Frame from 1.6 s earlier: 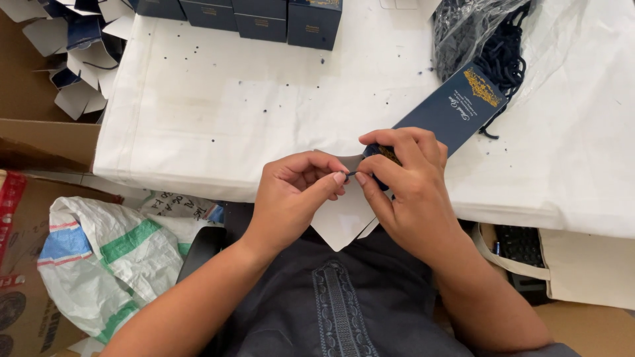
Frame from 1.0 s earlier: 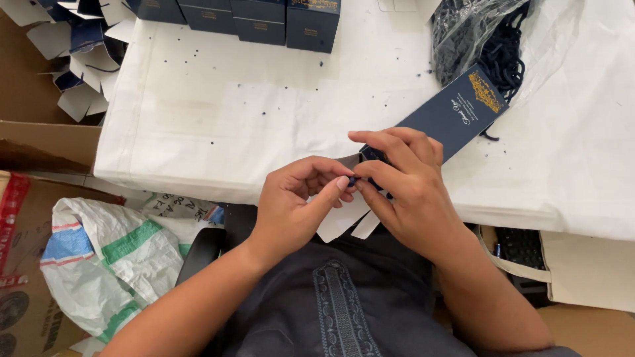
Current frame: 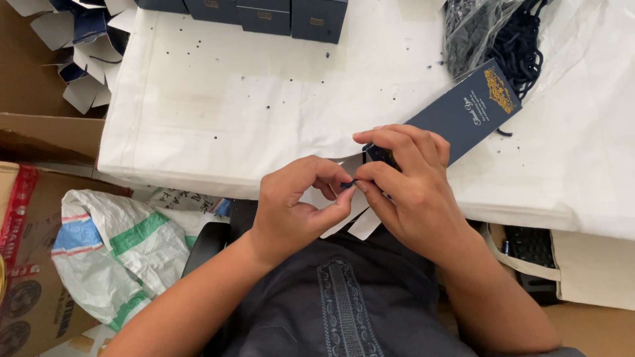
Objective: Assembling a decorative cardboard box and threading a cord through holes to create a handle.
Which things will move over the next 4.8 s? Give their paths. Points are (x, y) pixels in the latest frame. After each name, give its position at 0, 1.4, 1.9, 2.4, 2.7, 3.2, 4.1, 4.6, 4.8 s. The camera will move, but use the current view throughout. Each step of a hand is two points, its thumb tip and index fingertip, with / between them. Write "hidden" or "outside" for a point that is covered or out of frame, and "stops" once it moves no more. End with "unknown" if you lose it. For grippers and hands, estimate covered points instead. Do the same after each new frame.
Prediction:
navy gift box with gold ornament: (443, 124) (443, 131) (447, 130) (447, 130) (446, 130) (448, 129) (455, 130) (434, 121) (441, 134)
navy handle cord: (348, 184) (351, 181) (355, 184) (349, 190) (349, 193) (360, 195) (356, 195) (375, 158) (378, 167)
left hand: (351, 189)/(347, 182) (336, 172)/(340, 176) (354, 188)/(356, 175) (343, 182)/(341, 187) (339, 186)/(337, 190) (350, 195)/(346, 191) (353, 220)/(347, 188) (335, 164)/(320, 123) (329, 160)/(335, 152)
right hand: (362, 175)/(361, 181) (360, 181)/(363, 190) (363, 178)/(365, 184) (366, 182)/(366, 194) (365, 185)/(367, 200) (355, 194)/(370, 196) (357, 212)/(363, 189) (407, 154)/(425, 160) (430, 139)/(454, 161)

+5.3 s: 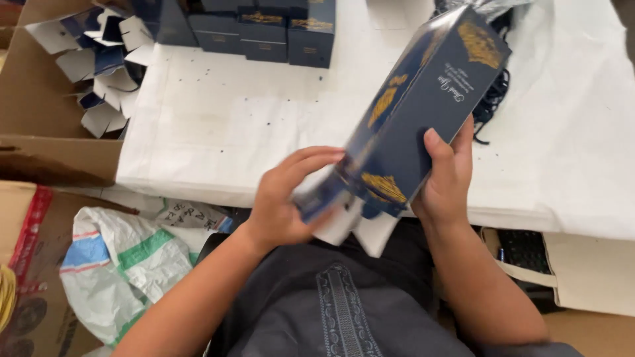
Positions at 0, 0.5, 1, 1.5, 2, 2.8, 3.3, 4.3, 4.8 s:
navy gift box with gold ornament: (422, 114) (257, 74) outside hidden hidden hidden hidden hidden hidden
navy handle cord: (365, 193) (226, 156) (26, 95) hidden hidden hidden hidden hidden hidden
navy gift box with gold ornament: (395, 12) (395, 12) (395, 12) (395, 12) (395, 12) outside (379, 39) stops
navy handle cord: hidden hidden hidden hidden hidden hidden hidden (527, 32) (402, 72)
left hand: (332, 211)/(340, 155) (224, 162)/(178, 86) outside (65, 111)/(67, 104) (268, 56)/(261, 48) (331, 99)/(309, 104) (322, 74)/(299, 97) (325, 81)/(296, 95) (346, 103)/(348, 71)
right hand: (437, 133)/(462, 93) (357, 209)/(347, 132) (323, 213)/(306, 168) (324, 209)/(306, 178) (312, 214)/(301, 187) (404, 8)/outside (404, 141)/(405, 132) (535, 42)/(538, 33) (384, 146)/(388, 82)

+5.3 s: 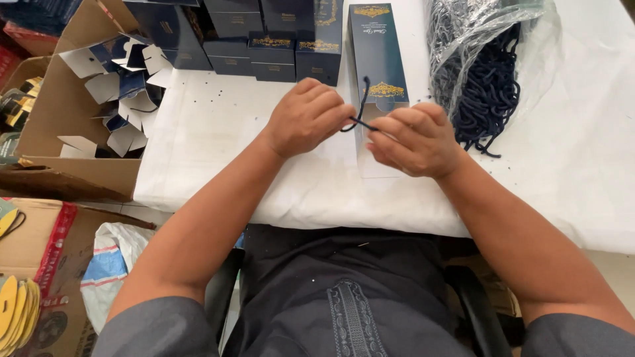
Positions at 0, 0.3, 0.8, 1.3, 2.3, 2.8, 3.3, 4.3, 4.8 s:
navy gift box with gold ornament: (377, 60) (377, 60) (377, 60) (377, 60) (400, 59) (391, 66) (393, 71) (408, 48) (399, 46)
navy handle cord: (357, 119) (360, 93) (606, 34) (473, 66) (438, 92) (416, 96) (412, 105) (393, 83) (392, 82)
left hand: (356, 120)/(355, 110) (322, 88)/(322, 89) (314, 74)/(313, 82) (401, 163)/(402, 148) (383, 115)/(396, 112) (373, 102)/(376, 84) (381, 113)/(382, 93) (382, 81)/(384, 73) (382, 99)/(384, 96)
right hand: (365, 147)/(373, 135) (416, 128)/(423, 112) (548, 67)/(603, 24) (467, 64)/(456, 53) (418, 81)/(424, 90) (401, 93)/(399, 94) (401, 102)/(401, 105) (391, 77)/(402, 85) (394, 83)/(390, 80)

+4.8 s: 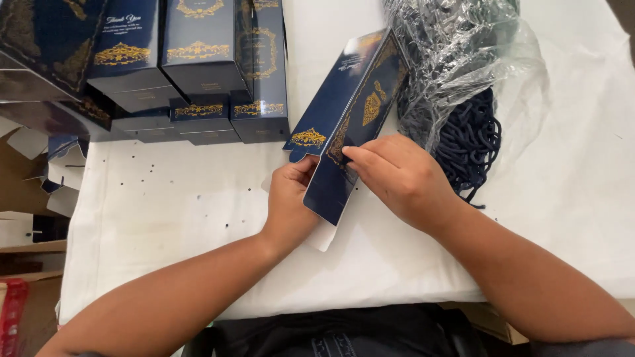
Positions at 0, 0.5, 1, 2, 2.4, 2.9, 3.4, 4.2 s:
navy gift box with gold ornament: (352, 104) (348, 98) (345, 96) (341, 90) (340, 92) (339, 89) (342, 88) (339, 94)
navy handle cord: (348, 159) (361, 171) (354, 167) (345, 163) (352, 162) (362, 167) (359, 171) (346, 176)
right hand: (351, 158)/(346, 156) (351, 165)/(348, 162) (355, 162)/(356, 161) (355, 158)/(351, 159) (354, 159)/(350, 157) (355, 160)/(355, 161) (354, 163)/(357, 166) (351, 166)/(354, 168)

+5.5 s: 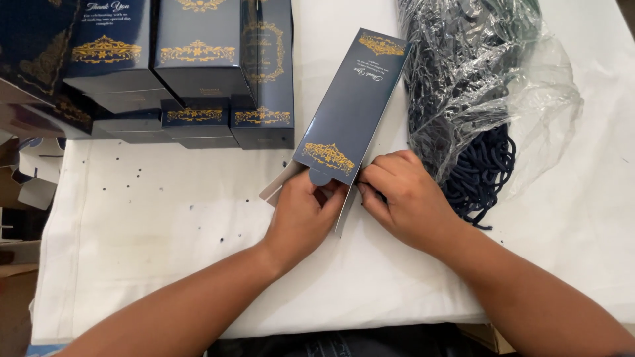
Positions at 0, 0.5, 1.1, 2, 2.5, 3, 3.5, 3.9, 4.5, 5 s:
navy gift box with gold ornament: (355, 107) (359, 110) (361, 110) (362, 107) (362, 107) (363, 108) (362, 110) (367, 115) (373, 122) (373, 122)
navy handle cord: (363, 186) (360, 193) (361, 203) (360, 204) (359, 204) (359, 204) (347, 189) (327, 213) (354, 188) (349, 194)
left hand: (344, 188)/(344, 192) (346, 186)/(341, 188) (339, 188)/(335, 204) (341, 182)/(333, 193) (347, 178)/(341, 187) (344, 179)/(339, 188) (330, 194)/(329, 199) (281, 238)/(280, 244) (337, 183)/(344, 170) (323, 180)/(333, 124)
right hand: (360, 186)/(363, 189) (359, 188)/(365, 193) (370, 185)/(341, 162) (366, 186)/(336, 163) (365, 188)/(336, 164) (364, 187)/(336, 166) (367, 188)/(337, 166) (365, 185)/(341, 167) (359, 194)/(365, 191) (354, 193)/(351, 198)

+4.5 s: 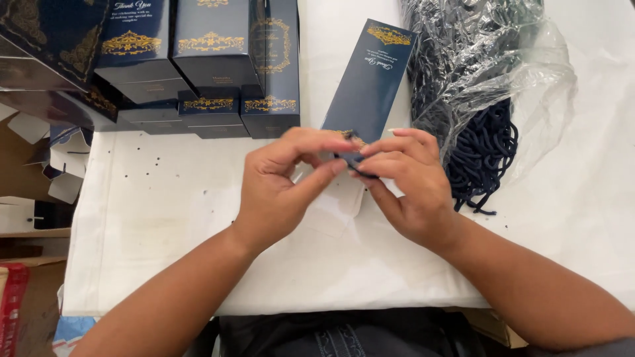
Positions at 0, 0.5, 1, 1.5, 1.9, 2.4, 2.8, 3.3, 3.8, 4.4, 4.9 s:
navy handle cord: (357, 167) (353, 174) (361, 170) (354, 171) (366, 166) (369, 178) (360, 171) (374, 181) stops
left hand: (341, 161)/(347, 147) (329, 163)/(337, 107) (348, 178)/(330, 98) (345, 173)/(355, 127) (353, 180)/(361, 136) (361, 182)/(341, 108) (352, 172)/(338, 106) (344, 176)/(355, 154) (357, 180)/(363, 174) (357, 182)/(360, 174) (358, 184)/(356, 171)
right hand: (362, 174)/(368, 171) (357, 172)/(355, 178) (358, 175)/(369, 177) (366, 180)/(364, 184) (366, 169)/(378, 171) (370, 177)/(375, 172) (371, 174)/(370, 171) (377, 187)/(374, 169) (382, 186)/(379, 185) stops

